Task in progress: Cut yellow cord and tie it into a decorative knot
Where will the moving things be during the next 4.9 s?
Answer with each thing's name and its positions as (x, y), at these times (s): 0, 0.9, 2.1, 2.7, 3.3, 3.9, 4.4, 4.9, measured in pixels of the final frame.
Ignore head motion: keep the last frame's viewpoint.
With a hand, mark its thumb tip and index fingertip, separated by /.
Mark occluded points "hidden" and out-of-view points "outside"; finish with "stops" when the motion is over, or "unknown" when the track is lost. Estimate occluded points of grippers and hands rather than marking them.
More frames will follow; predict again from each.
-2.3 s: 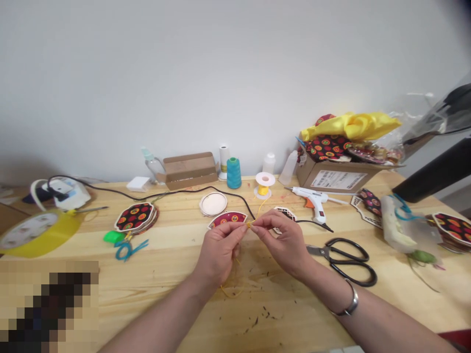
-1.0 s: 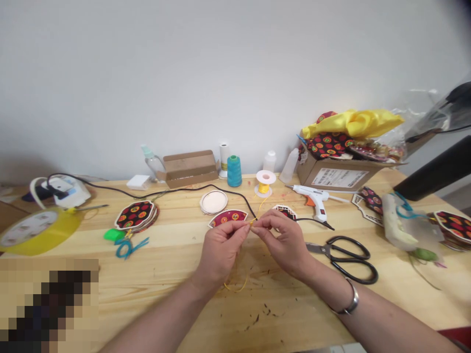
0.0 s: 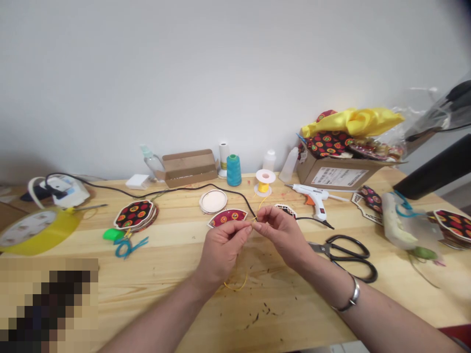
left hand: (251, 228)/(254, 226) (250, 228)/(253, 228) (250, 226)/(251, 225) (250, 227)/(253, 226) (250, 228)/(254, 225) (251, 229)/(254, 226) (249, 223)/(248, 224) (246, 221)/(245, 224)
right hand: (254, 223)/(258, 218) (253, 226)/(251, 222) (255, 224)/(255, 225) (254, 224)/(254, 226) (255, 225)/(255, 227) (255, 225)/(255, 226) (254, 218)/(254, 221) (323, 204)/(318, 204)

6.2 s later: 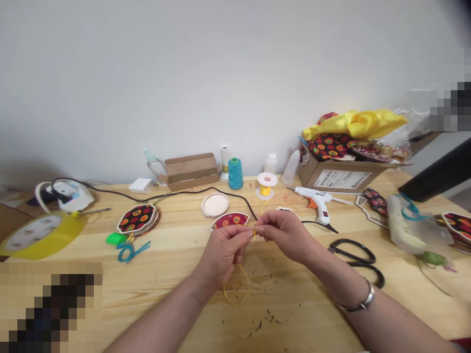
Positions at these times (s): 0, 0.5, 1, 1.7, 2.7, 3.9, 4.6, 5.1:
left hand: (254, 231)/(255, 234) (252, 227)/(251, 230) (249, 225)/(240, 237) (251, 228)/(250, 230) (251, 229)/(251, 230) (252, 234)/(256, 231) (249, 239)/(256, 232) (251, 230)/(252, 230)
right hand: (256, 228)/(258, 234) (258, 223)/(255, 226) (259, 233)/(248, 234) (251, 229)/(256, 232) (252, 227)/(255, 226) (254, 228)/(256, 230) (255, 230)/(255, 232) (258, 219)/(258, 228)

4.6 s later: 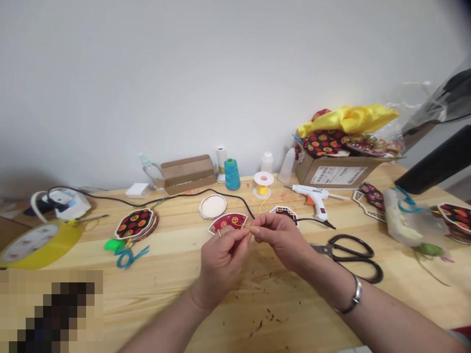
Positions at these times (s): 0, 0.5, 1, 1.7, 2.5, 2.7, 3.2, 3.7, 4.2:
left hand: (246, 239)/(253, 232) (247, 231)/(249, 231) stops
right hand: (251, 230)/(252, 232) (254, 220)/(254, 228) (250, 227)/(248, 225) stops

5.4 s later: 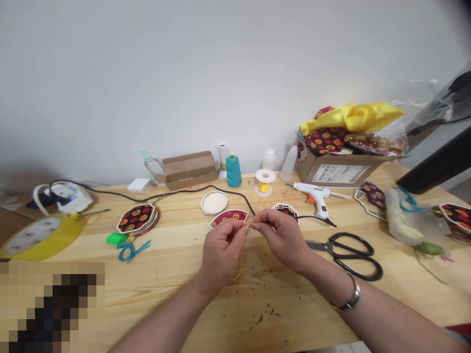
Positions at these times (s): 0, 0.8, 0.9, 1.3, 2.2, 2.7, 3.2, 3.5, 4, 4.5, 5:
right hand: (255, 223)/(253, 227) (256, 222)/(250, 225) (256, 222)/(252, 227) (257, 223)/(255, 228) (258, 216)/(255, 220) (256, 220)/(252, 224) (260, 216)/(258, 223) (262, 215)/(258, 221) (256, 217)/(251, 220) (257, 219)/(255, 225) (257, 221)/(254, 227)

